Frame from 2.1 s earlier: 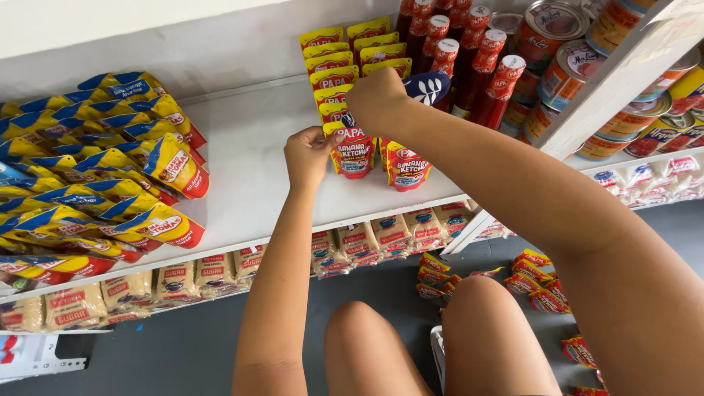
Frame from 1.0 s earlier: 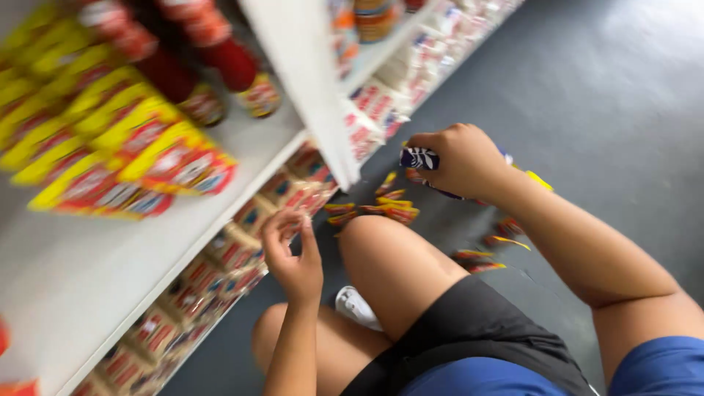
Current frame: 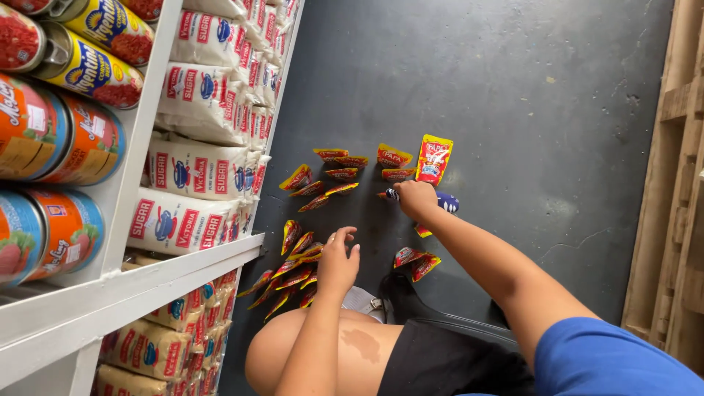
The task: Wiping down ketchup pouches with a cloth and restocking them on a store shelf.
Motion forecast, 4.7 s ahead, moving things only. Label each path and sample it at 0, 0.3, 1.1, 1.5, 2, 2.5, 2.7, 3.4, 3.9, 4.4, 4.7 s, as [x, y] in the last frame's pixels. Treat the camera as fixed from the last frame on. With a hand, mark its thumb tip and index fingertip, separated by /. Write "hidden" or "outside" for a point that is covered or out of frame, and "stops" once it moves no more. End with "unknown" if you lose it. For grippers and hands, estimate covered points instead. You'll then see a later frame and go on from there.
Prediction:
navy cloth with white leaf print: [442, 202] [414, 233] outside outside outside outside outside outside outside outside outside
red and yellow Papa ketchup pouch: [387, 196] [354, 237] outside outside outside outside outside outside outside outside outside
left hand: [357, 246]/[355, 232] [361, 256]/[332, 212] outside outside outside outside outside outside outside outside outside
right hand: [403, 195]/[397, 192] [386, 232]/[372, 221] outside outside outside outside outside outside outside outside outside

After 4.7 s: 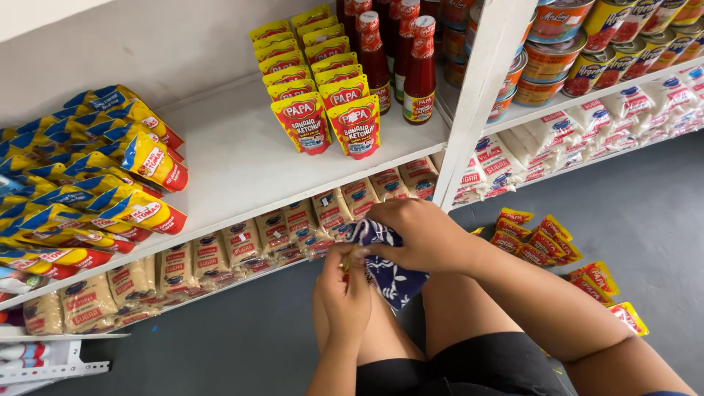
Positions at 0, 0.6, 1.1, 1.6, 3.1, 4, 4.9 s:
navy cloth with white leaf print: [392, 268] [450, 247] [394, 260] [411, 271] [372, 269] [433, 247] [383, 299]
red and yellow Papa ketchup pouch: [356, 264] [355, 257] [355, 253] [359, 252] [356, 231] [320, 232] [315, 241]
left hand: [363, 252]/[363, 257] [327, 247]/[335, 248] [368, 244]/[369, 239] [340, 241]/[343, 242] [328, 234]/[358, 215] [290, 247]/[303, 216] [318, 231]/[314, 218]
right hand: [375, 251]/[372, 218] [430, 231]/[433, 222] [377, 238]/[389, 224] [392, 253]/[393, 234] [379, 284]/[365, 249] [427, 239]/[421, 226] [376, 289]/[370, 272]

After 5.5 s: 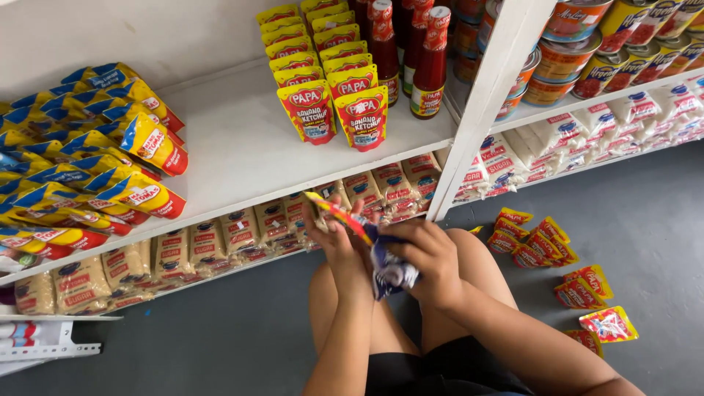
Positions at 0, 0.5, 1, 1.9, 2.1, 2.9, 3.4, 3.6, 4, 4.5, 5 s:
navy cloth with white leaf print: [389, 267] [363, 239] [359, 240] [376, 293] [367, 300] [370, 272] [403, 309] [421, 290] [437, 271] [423, 216] [396, 83]
red and yellow Papa ketchup pouch: [343, 220] [382, 280] [359, 275] [317, 240] [308, 239] [349, 227] [328, 241] [358, 232] [372, 242] [345, 209] [308, 142]
left hand: [327, 221]/[308, 208] [338, 229]/[363, 211] [325, 233]/[348, 204] [289, 249]/[286, 200] [298, 259]/[275, 214] [317, 258]/[332, 207] [278, 241]/[313, 192] [350, 257]/[340, 202] [395, 274]/[335, 204] [327, 210]/[320, 201] [290, 133]/[287, 136]
right hand: [389, 269]/[389, 251] [356, 243]/[350, 193] [357, 253]/[339, 214] [370, 281]/[359, 248] [366, 298]/[350, 263] [358, 271]/[340, 231] [420, 282]/[397, 266] [387, 250]/[379, 230] [391, 232]/[386, 217] [367, 186]/[358, 170] [326, 107]/[322, 102]

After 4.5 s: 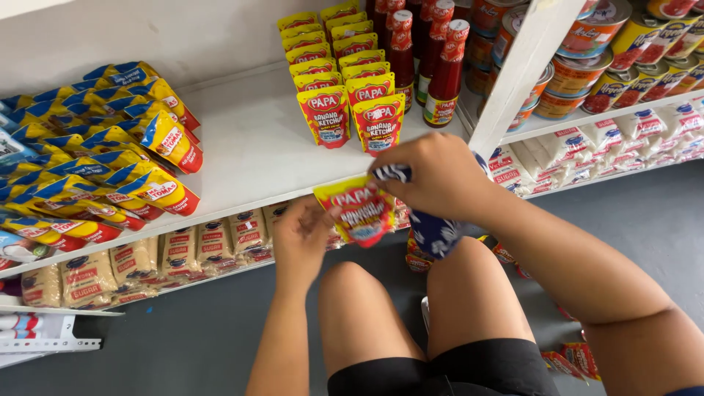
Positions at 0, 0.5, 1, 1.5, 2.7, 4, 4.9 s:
navy cloth with white leaf print: [436, 220] [410, 90] [409, 98] [405, 92] [408, 95] [615, 360] [539, 297]
red and yellow Papa ketchup pouch: [357, 210] [320, 143] [324, 136] [329, 140] [331, 143] hidden hidden
left hand: [339, 211]/[331, 201] [303, 134]/[299, 137] [308, 127]/[306, 130] [314, 130]/[312, 133] [317, 137]/[314, 134] [531, 231]/[533, 230] [528, 260]/[530, 261]
right hand: [381, 188]/[373, 173] [340, 111]/[336, 105] [346, 115]/[346, 93] [350, 105]/[349, 99] [351, 117]/[350, 100] [605, 309]/[601, 304] [542, 264]/[539, 263]

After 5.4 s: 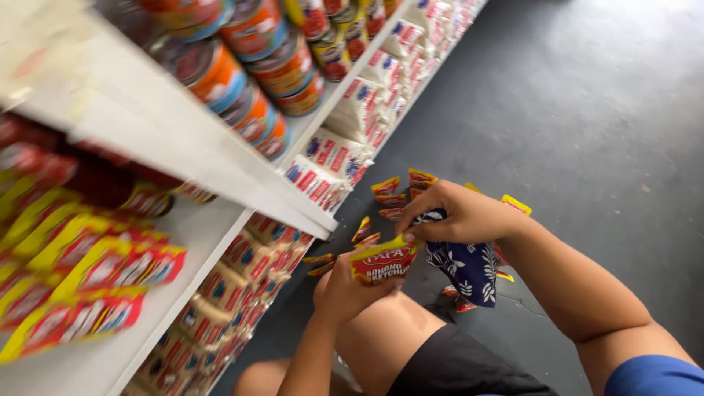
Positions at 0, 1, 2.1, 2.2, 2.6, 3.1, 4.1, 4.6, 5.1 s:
navy cloth with white leaf print: [462, 262] outside outside outside outside outside [193, 382] outside outside
red and yellow Papa ketchup pouch: [384, 264] outside outside outside outside outside outside outside outside
left hand: [400, 282]/[394, 246] outside/[239, 360] outside outside outside outside outside outside outside
right hand: [411, 238]/[400, 234] outside outside outside outside outside [149, 364]/[144, 310] outside outside

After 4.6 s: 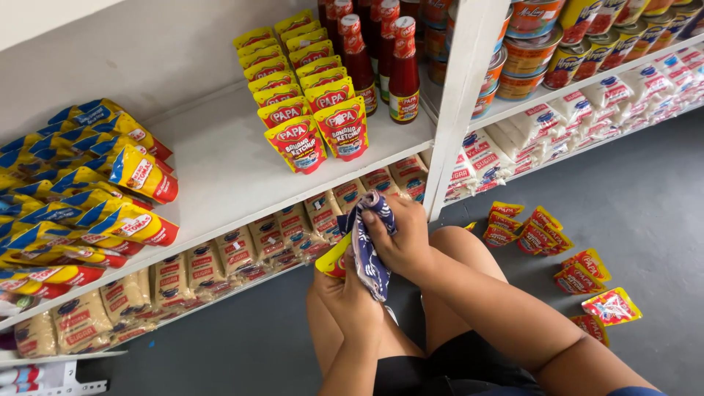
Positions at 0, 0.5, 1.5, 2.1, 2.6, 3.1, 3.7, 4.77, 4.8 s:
navy cloth with white leaf print: [372, 244] [384, 270] [423, 305] [392, 255] [413, 216] [364, 247] [361, 250] [349, 265] [352, 269]
red and yellow Papa ketchup pouch: [341, 260] [338, 253] [322, 248] [348, 224] [362, 249] [342, 238] [329, 229] [308, 243] [306, 245]
left hand: [353, 251]/[350, 240] [324, 248]/[318, 230] [287, 236]/[289, 229] [359, 244]/[305, 231] [320, 235]/[357, 221] [315, 247]/[352, 222] [311, 247]/[339, 220] [297, 263]/[303, 223] [290, 266]/[294, 224]
right hand: [366, 210]/[373, 215] [365, 260]/[371, 229] [420, 289]/[402, 268] [388, 255]/[388, 230] [433, 201]/[408, 163] [362, 276]/[339, 240] [350, 280]/[320, 238] [341, 280]/[322, 232] [342, 287]/[324, 239]

